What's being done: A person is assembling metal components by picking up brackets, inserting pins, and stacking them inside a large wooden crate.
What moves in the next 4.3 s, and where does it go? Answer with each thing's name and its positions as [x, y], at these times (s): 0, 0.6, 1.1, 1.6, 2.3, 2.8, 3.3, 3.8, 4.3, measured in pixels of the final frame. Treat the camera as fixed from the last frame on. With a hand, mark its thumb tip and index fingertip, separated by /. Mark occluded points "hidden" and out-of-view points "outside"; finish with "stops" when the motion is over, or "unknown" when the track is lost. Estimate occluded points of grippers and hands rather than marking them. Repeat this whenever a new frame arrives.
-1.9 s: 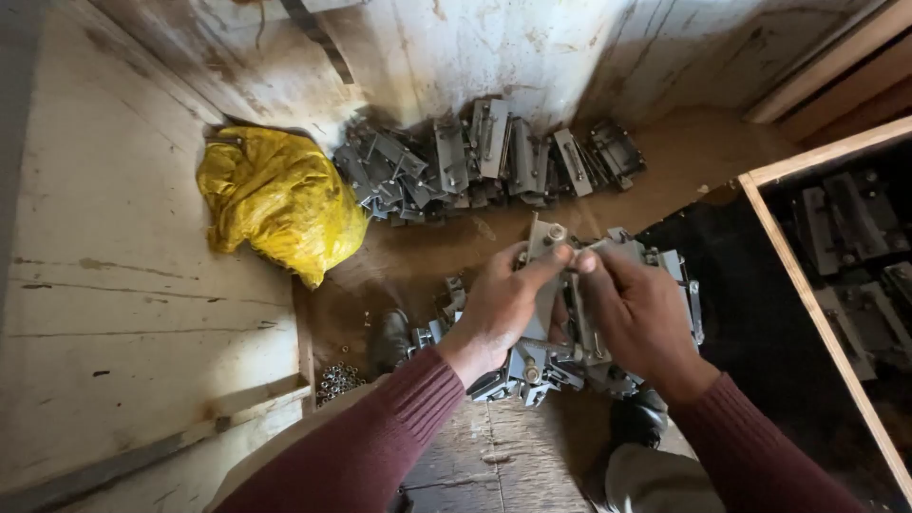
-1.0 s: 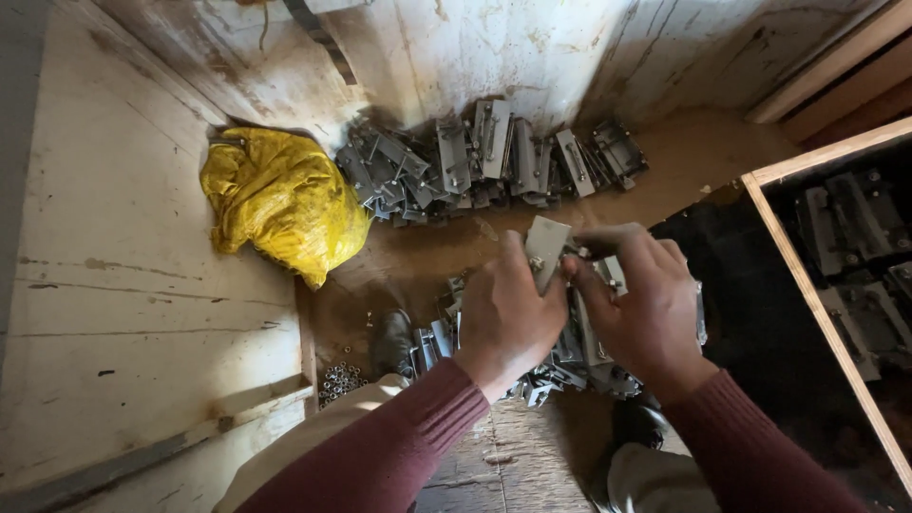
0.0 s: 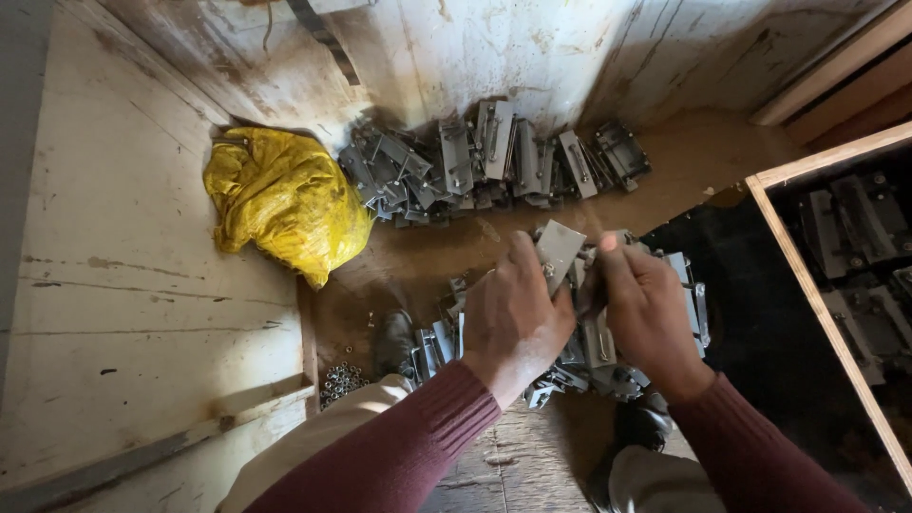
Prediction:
grey metal bracket with bolts: [542, 285] [542, 283] [543, 285] [543, 282] [520, 305] stops
left hand: [562, 292]/[534, 258] [572, 296]/[545, 263] [566, 296]/[540, 262] [573, 296]/[539, 253] [528, 254]/[525, 269] [524, 250]/[523, 256] [531, 247]/[519, 254] [532, 248]/[533, 254] [521, 256]/[526, 259]
right hand: [604, 240]/[576, 280] [582, 247]/[576, 290] [594, 246]/[581, 258] [567, 261]/[563, 278] [538, 336]/[543, 324] [536, 323]/[523, 300] [540, 317]/[520, 301] [520, 334]/[528, 302] [524, 333]/[516, 300]

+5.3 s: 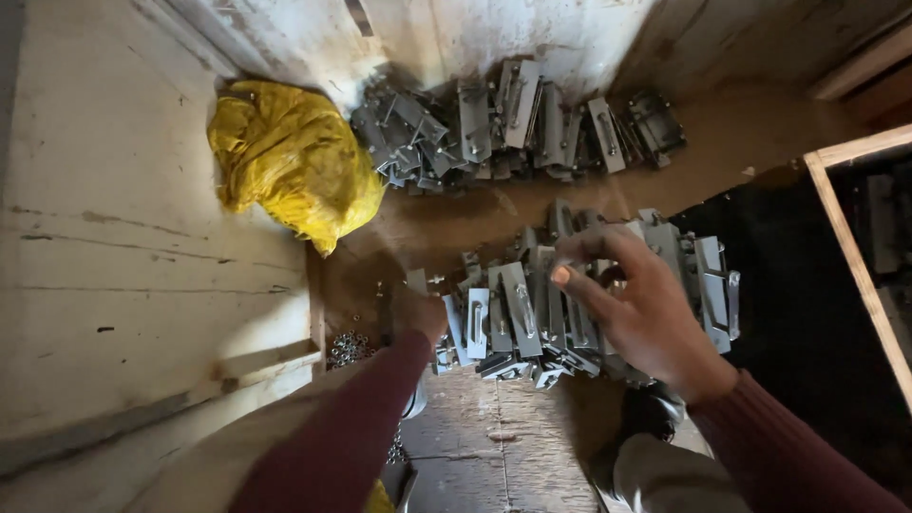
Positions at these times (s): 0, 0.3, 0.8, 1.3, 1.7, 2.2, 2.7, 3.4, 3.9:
grey metal bracket with bolts: [419, 302] [447, 320] [456, 320] stops
grey metal bracket with bolts: [475, 123] [475, 123] [475, 123] [476, 106] [450, 74] [742, 189] outside [589, 279] [574, 333]
left hand: [431, 305]/[415, 294] [447, 316]/[455, 315] [470, 207]/[459, 209] [486, 146]/[469, 121] [442, 98]/[438, 94] [554, 210]/[566, 196] [524, 258]/[546, 225] [570, 197]/[581, 187] [595, 237]/[551, 217]
right hand: [563, 280]/[556, 262] [562, 280]/[556, 263] [563, 276]/[557, 263] [550, 284]/[547, 274] [546, 284]/[542, 272] [622, 210]/[595, 160] [684, 225]/[608, 216] [584, 270]/[567, 244] [659, 267]/[676, 251]

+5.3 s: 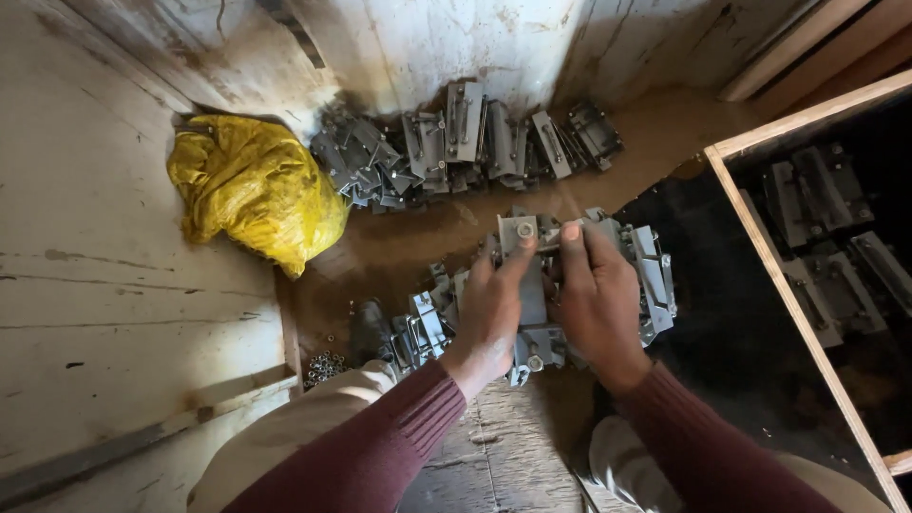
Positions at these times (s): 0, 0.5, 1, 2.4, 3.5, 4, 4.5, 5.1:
grey metal bracket with bolts: [529, 292] [528, 292] [524, 294] [505, 278] [506, 280] [510, 280] [506, 279] [483, 273]
left hand: [535, 221]/[522, 231] [496, 221]/[503, 223] [490, 225]/[496, 226] [502, 200]/[487, 220] [501, 234]/[484, 228] [517, 230]/[493, 228] [510, 232]/[511, 229] [466, 219]/[489, 236]
right hand: [576, 228]/[552, 259] [570, 229]/[561, 270] [564, 238]/[564, 272] [545, 239]/[540, 228] [556, 228]/[548, 261] [547, 244]/[543, 258] [534, 253]/[546, 253] [532, 304]/[540, 285]

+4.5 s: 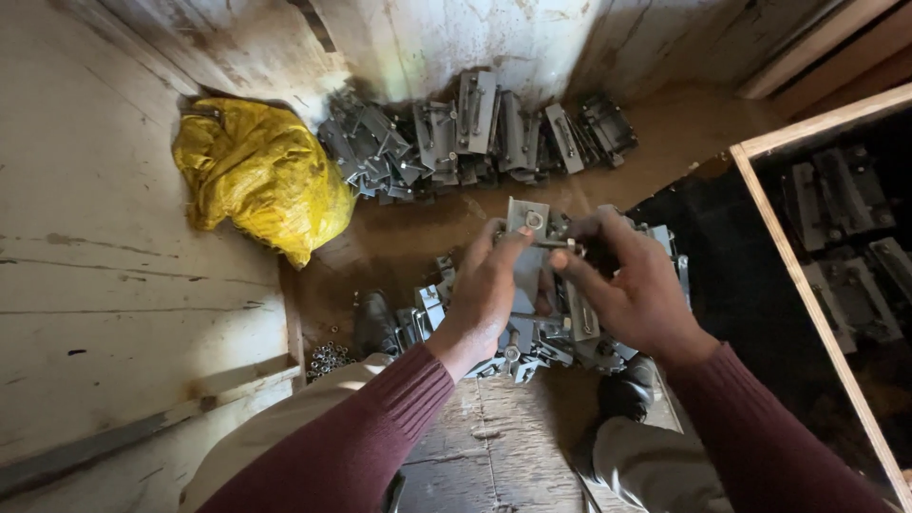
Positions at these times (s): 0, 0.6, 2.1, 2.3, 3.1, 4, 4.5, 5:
grey metal bracket with bolts: [523, 276] [498, 269] [561, 335] [570, 330] [491, 270] [497, 271] [501, 264] [504, 263]
left hand: [530, 228]/[528, 225] [482, 213]/[505, 231] [486, 217]/[539, 236] [472, 207]/[533, 218] [453, 216]/[513, 241] [501, 223]/[502, 223] [538, 253]/[502, 226] [527, 248]/[502, 201]
right hand: [553, 251]/[565, 251] [549, 304]/[558, 284] [593, 384]/[610, 388] [582, 371]/[592, 379] [542, 315]/[537, 303] [547, 274]/[549, 282] [541, 248]/[560, 234] [555, 239]/[562, 243]

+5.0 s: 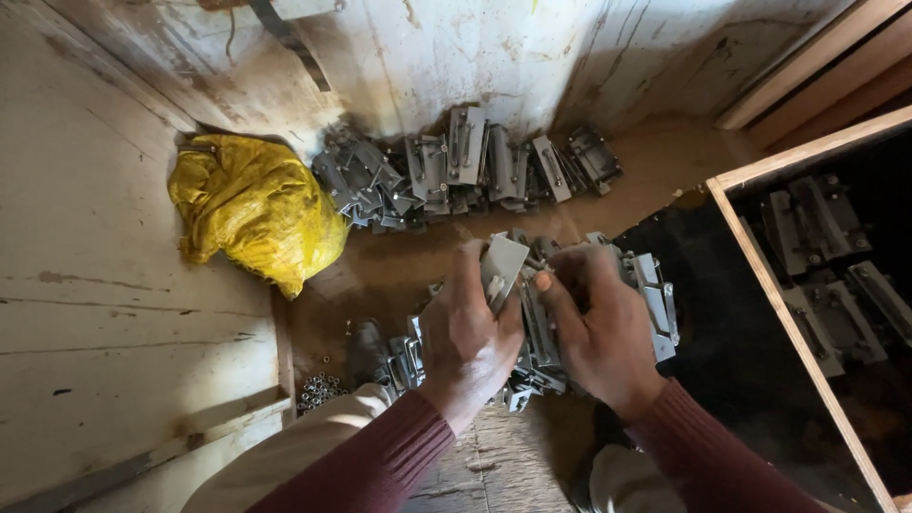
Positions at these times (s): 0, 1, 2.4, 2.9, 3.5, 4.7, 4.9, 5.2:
grey metal bracket with bolts: [493, 296] [499, 298] [498, 297] [500, 297] [467, 308] stops
left hand: [515, 281]/[490, 236] [524, 287]/[492, 239] [530, 285]/[502, 238] [533, 283]/[501, 244] [462, 259]/[450, 273] [470, 252]/[469, 263] stops
right hand: [542, 272]/[549, 275] [545, 267]/[538, 281] [539, 269]/[536, 298] [558, 252]/[533, 307] [503, 346]/[482, 318] [487, 343]/[487, 325] [486, 352]/[485, 322] [485, 348]/[487, 310]

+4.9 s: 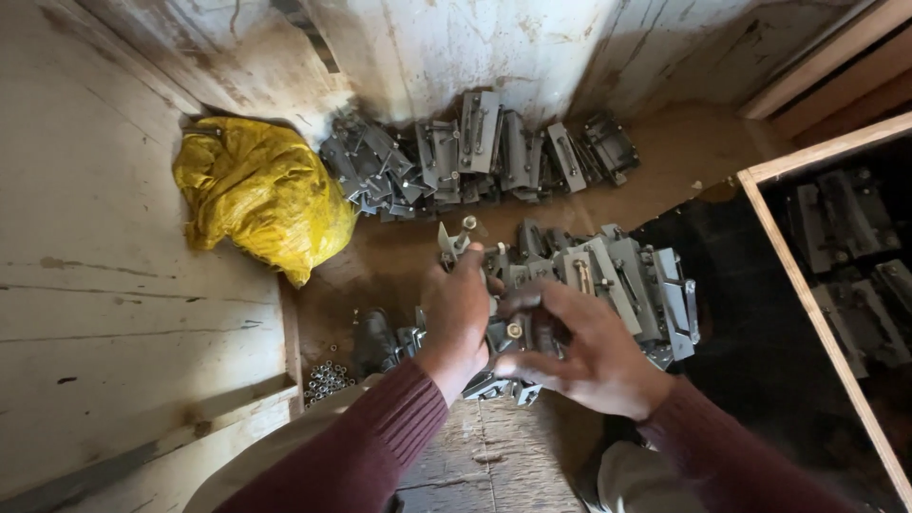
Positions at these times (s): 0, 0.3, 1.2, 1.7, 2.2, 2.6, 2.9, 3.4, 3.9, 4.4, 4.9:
grey metal bracket with bolts: [477, 301] [479, 299] [483, 300] [483, 302] [479, 300] [482, 301] [483, 300] [494, 295] [492, 290] [491, 289] [480, 293]
left hand: [486, 248]/[486, 258] [484, 247]/[480, 255] [486, 247]/[479, 260] [483, 249]/[477, 260] [485, 246]/[482, 260] [481, 250]/[476, 264] [485, 244]/[484, 259] [486, 235]/[488, 252] [499, 230]/[495, 242] [495, 218]/[490, 229] [490, 237]/[477, 236]
right hand: [505, 355]/[503, 323] [504, 350]/[506, 311] [509, 346]/[499, 321] [502, 347]/[499, 330] [516, 352]/[503, 326] [512, 342]/[501, 318] [512, 344]/[499, 314] [555, 277]/[547, 280] [532, 309]/[533, 305] [534, 304]/[533, 297] [548, 271]/[538, 281]

